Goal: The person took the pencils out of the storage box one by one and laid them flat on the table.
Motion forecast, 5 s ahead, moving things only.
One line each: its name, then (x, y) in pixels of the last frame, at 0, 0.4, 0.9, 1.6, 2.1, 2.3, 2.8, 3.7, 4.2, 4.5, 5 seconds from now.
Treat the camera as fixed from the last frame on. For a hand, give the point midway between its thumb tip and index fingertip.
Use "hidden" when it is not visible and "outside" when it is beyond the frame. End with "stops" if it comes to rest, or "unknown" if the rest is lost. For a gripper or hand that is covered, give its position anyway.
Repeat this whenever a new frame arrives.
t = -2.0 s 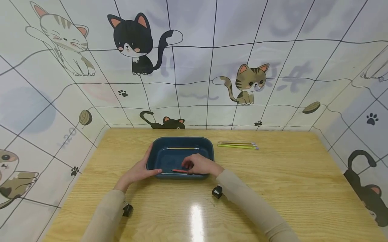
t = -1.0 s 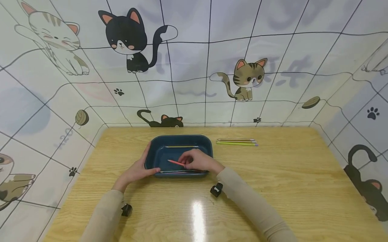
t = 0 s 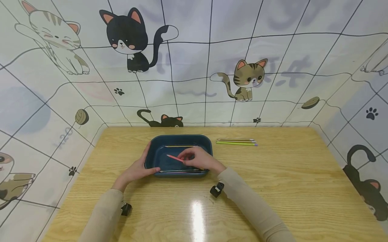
orange-red pencil: (184, 161) (186, 159) (199, 157) (227, 154) (236, 151) (238, 150) (237, 147) stops
right hand: (183, 161) (186, 159) (199, 157) (227, 154) (234, 151) (236, 149) (237, 147) (236, 147) stops

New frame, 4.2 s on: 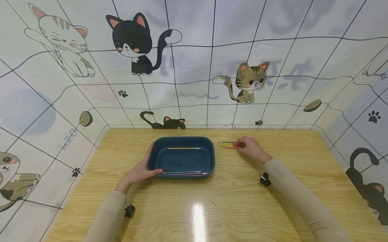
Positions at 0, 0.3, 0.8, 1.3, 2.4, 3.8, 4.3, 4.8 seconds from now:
right hand: (239, 149) (239, 148) (239, 146) (233, 149) (212, 155) (191, 170) stops

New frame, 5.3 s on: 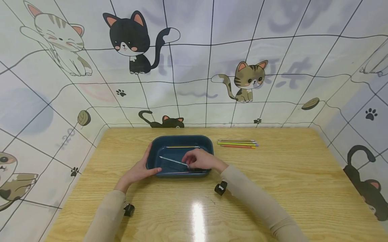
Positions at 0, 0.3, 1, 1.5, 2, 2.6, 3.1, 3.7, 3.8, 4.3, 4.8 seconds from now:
light blue pencil: (179, 163) (180, 158) (197, 152) (214, 151) (226, 149) (239, 149) (243, 149) (242, 150) stops
right hand: (187, 166) (189, 161) (208, 156) (224, 154) (238, 152) (248, 151) (253, 150) (249, 150) stops

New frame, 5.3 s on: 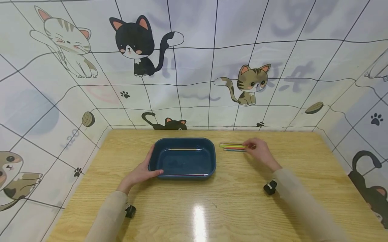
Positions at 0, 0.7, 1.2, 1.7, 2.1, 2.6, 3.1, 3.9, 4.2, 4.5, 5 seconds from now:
dark blue striped pencil: hidden hidden hidden hidden (183, 175) (183, 175) (183, 175) (185, 170) (183, 168) (181, 159) (190, 150)
right hand: (247, 148) (216, 150) (201, 157) (193, 163) (189, 169) (191, 173) (192, 175) (190, 169) (190, 167) (190, 160) (200, 152)

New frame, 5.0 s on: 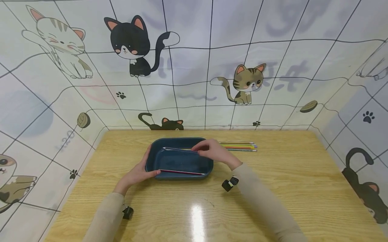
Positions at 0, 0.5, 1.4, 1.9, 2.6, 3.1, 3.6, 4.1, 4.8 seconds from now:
dark blue striped pencil: (187, 150) (205, 150) (238, 149) (244, 152) stops
right hand: (197, 151) (216, 151) (247, 148) (252, 152) (249, 153) (249, 152) (251, 153) (251, 150) (231, 153)

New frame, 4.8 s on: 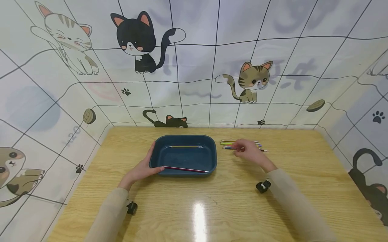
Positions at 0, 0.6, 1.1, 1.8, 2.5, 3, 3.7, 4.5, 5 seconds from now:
dark red striped pencil: (186, 169) (186, 169) (186, 169) (186, 169) (185, 169) (186, 166) (180, 159) (182, 150) (195, 151)
right hand: (235, 151) (220, 152) (208, 155) (192, 163) (187, 169) (187, 167) (186, 161) (188, 153) (203, 153)

